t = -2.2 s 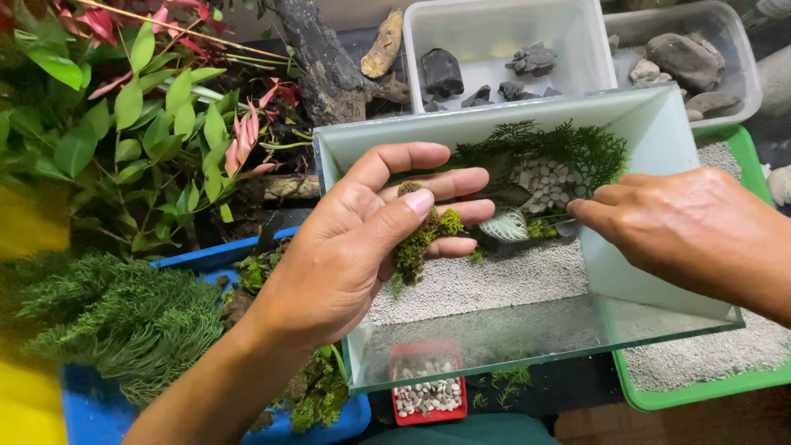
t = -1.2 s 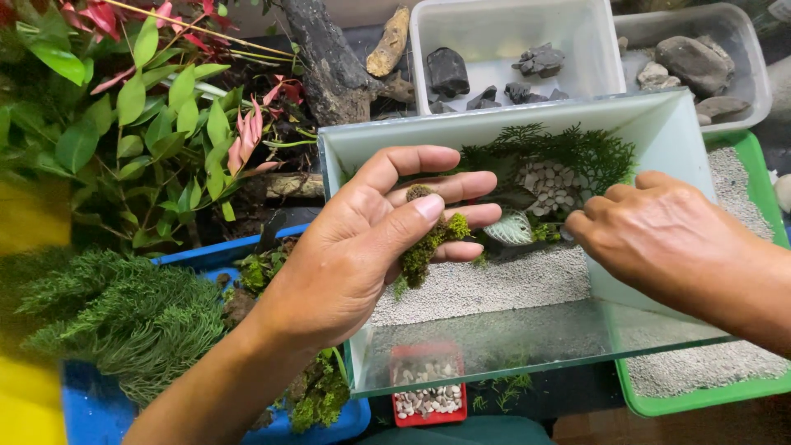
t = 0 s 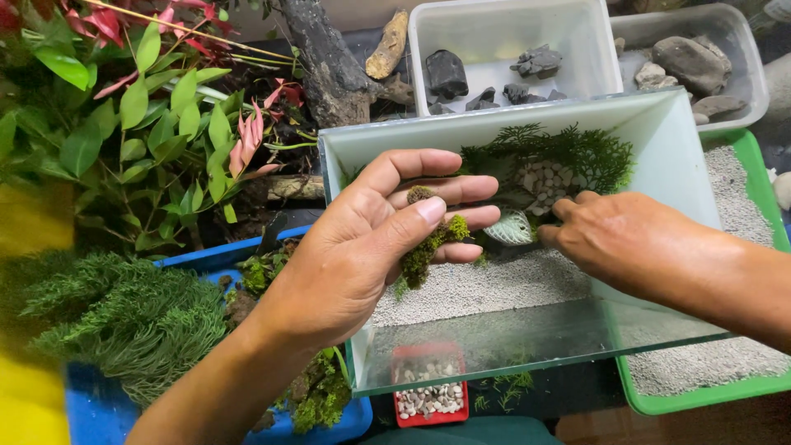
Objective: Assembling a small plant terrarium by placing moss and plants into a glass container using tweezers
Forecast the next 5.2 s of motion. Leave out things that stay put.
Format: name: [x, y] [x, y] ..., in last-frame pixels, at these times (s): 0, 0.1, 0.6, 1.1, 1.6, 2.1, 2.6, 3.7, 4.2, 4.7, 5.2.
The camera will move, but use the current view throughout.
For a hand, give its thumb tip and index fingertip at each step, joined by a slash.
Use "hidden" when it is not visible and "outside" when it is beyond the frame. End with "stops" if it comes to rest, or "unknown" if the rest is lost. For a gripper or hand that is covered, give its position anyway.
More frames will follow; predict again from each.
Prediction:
large green-brown moss clump: [425, 241] [426, 241] [426, 242] [426, 242] [428, 240] [427, 241] [427, 241] [429, 243] [433, 235] [438, 238] [442, 240]
metal tweezers: hidden hidden hidden hidden hidden hidden hidden hidden [572, 213] [528, 228] [512, 226]
left hand: [439, 203]/[460, 168] [439, 202]/[460, 167] [441, 206]/[460, 168] [437, 205]/[458, 169] [441, 204]/[458, 166] [439, 206]/[457, 168] [439, 206]/[457, 168] [441, 206]/[462, 170] [423, 175]/[459, 165] [439, 231]/[456, 167] [442, 237]/[467, 173]
right hand: [585, 231]/[563, 238] [583, 236]/[560, 242] [595, 233]/[543, 238] [601, 229]/[587, 243] [587, 223]/[571, 235] [599, 221]/[585, 234] [591, 217]/[581, 227] [597, 222]/[570, 234] [641, 215]/[633, 226] [590, 231]/[553, 206] [599, 231]/[536, 213]

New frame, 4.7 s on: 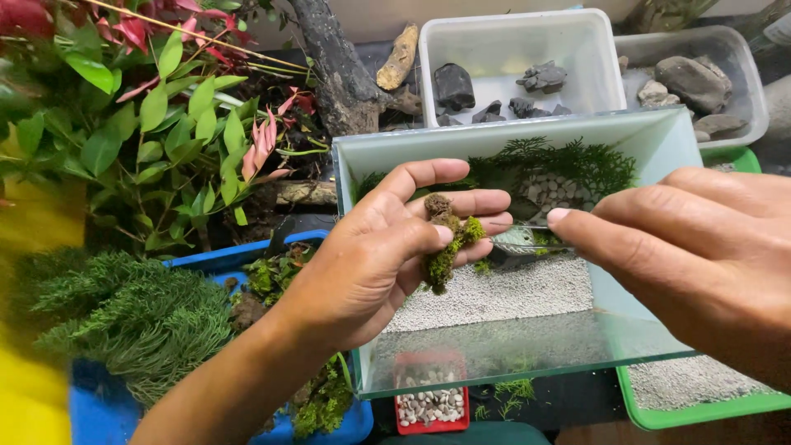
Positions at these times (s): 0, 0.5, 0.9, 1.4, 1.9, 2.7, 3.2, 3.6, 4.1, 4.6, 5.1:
metal tweezers: [534, 236] [518, 234] [526, 230] [502, 207] [495, 214] [513, 216] [536, 220] [545, 220] [525, 223] [529, 225] [574, 225]
small moss tuft: hidden hidden hidden hidden hidden hidden [491, 215] [495, 224] [494, 233] [498, 232] [536, 228]
left hand: [447, 237]/[465, 176] [450, 243]/[475, 182] [448, 246]/[475, 181] [450, 262]/[500, 196] [460, 253]/[496, 191] [454, 248]/[491, 186] [452, 242]/[491, 184] [451, 246]/[493, 189] [453, 252]/[501, 194] [454, 252]/[497, 186] [450, 247]/[489, 180]
right hand: [593, 240]/[558, 216] [602, 240]/[541, 222] [600, 234]/[551, 211] [588, 185]/[522, 187] [578, 185]/[517, 191] [586, 236]/[540, 203] [631, 226]/[561, 205] [621, 203]/[571, 193] [599, 222]/[549, 208] [612, 218]/[553, 208] [642, 219]/[592, 206]

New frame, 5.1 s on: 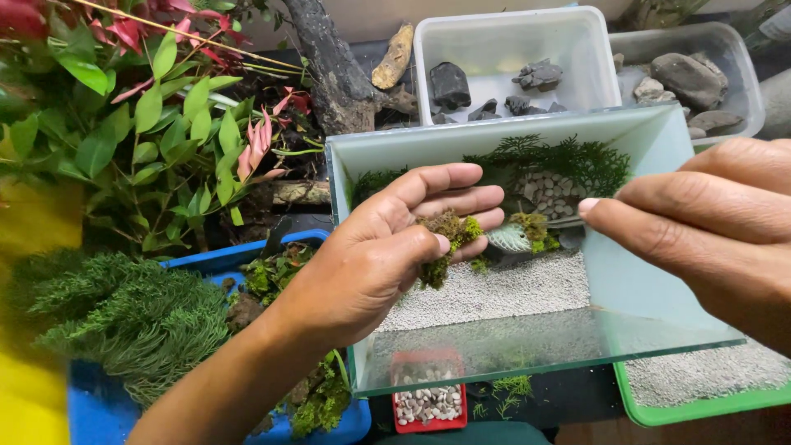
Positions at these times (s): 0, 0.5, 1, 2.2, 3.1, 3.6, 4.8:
large green-brown moss clump: [445, 242] [438, 232] [430, 230] stops
metal tweezers: [566, 222] [544, 239] hidden hidden hidden hidden hidden
small moss tuft: [529, 226] [526, 245] [468, 260] hidden hidden hidden hidden
left hand: [443, 245]/[482, 178] [433, 236]/[468, 164] [424, 237]/[453, 159] stops
right hand: [634, 216]/[584, 203] [588, 248]/[556, 232] [504, 258]/[501, 260] [474, 249]/[472, 269] [487, 254]/[491, 280] [463, 250]/[444, 249] [462, 247]/[457, 257]

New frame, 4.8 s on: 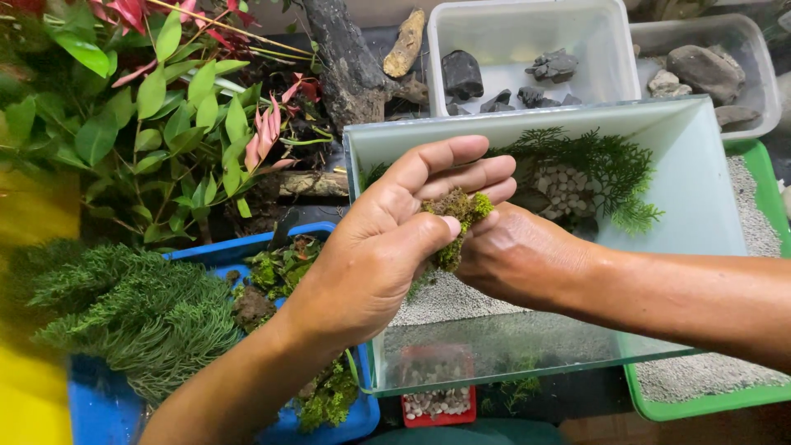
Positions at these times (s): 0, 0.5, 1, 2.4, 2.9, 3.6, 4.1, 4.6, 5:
right hand: [476, 240]/[470, 251] [480, 244]/[483, 260] [494, 242]/[507, 277] [501, 241]/[503, 266] [498, 243]/[506, 272] [490, 246]/[505, 272] [486, 244]/[491, 265] [483, 234]/[478, 253] [486, 240]/[488, 261]

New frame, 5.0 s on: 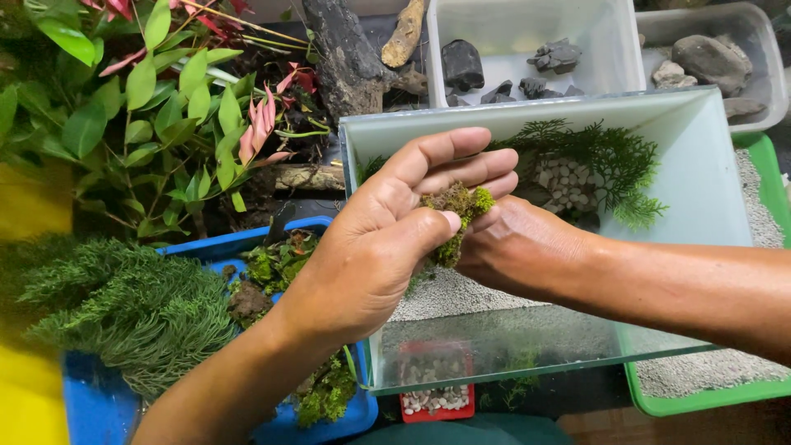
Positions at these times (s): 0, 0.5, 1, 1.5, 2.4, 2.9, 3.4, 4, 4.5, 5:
large green-brown moss clump: [454, 215] [453, 218] [455, 215] [454, 216] [458, 227] [460, 232] [462, 237] [478, 235] [513, 255] [478, 255]
metal tweezers: hidden hidden hidden hidden [580, 216] [527, 232] [503, 234] [531, 241] [567, 262] [503, 251]
left hand: [448, 222]/[486, 140] [449, 220]/[487, 141] [449, 221]/[487, 141] [445, 224]/[486, 141] [443, 163]/[491, 150] [444, 166]/[497, 150] [448, 168]/[502, 153] [420, 143]/[502, 150] [402, 148]/[486, 138] [352, 172]/[429, 138]
right hand: [485, 234]/[487, 256] [497, 236]/[504, 268] [500, 236]/[506, 267] [496, 245]/[509, 272] [622, 238]/[614, 201] [583, 245]/[547, 219] [577, 246]/[534, 224] [594, 288]/[561, 229] outside/[599, 257] [543, 260]/[542, 270]

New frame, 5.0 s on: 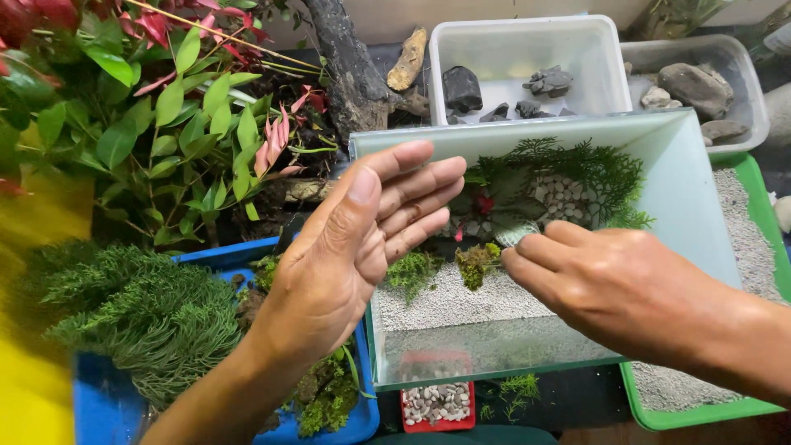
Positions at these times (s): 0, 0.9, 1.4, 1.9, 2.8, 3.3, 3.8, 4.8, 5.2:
large green-brown moss clump: [477, 263] [431, 252] [434, 251] stops
left hand: [364, 178]/[431, 152] [373, 194]/[431, 162] [379, 194]/[433, 160] [381, 194]/[434, 161] [385, 196]/[435, 158] [387, 197]/[436, 160] [391, 199]/[437, 161] stops
right hand: [538, 269]/[537, 277] [478, 254]/[486, 258] [492, 248]/[496, 259] [494, 251]/[496, 258] [494, 249]/[497, 262] [498, 251]/[499, 263] [499, 264]/[496, 265] [510, 243]/[508, 262] [509, 244]/[506, 259]

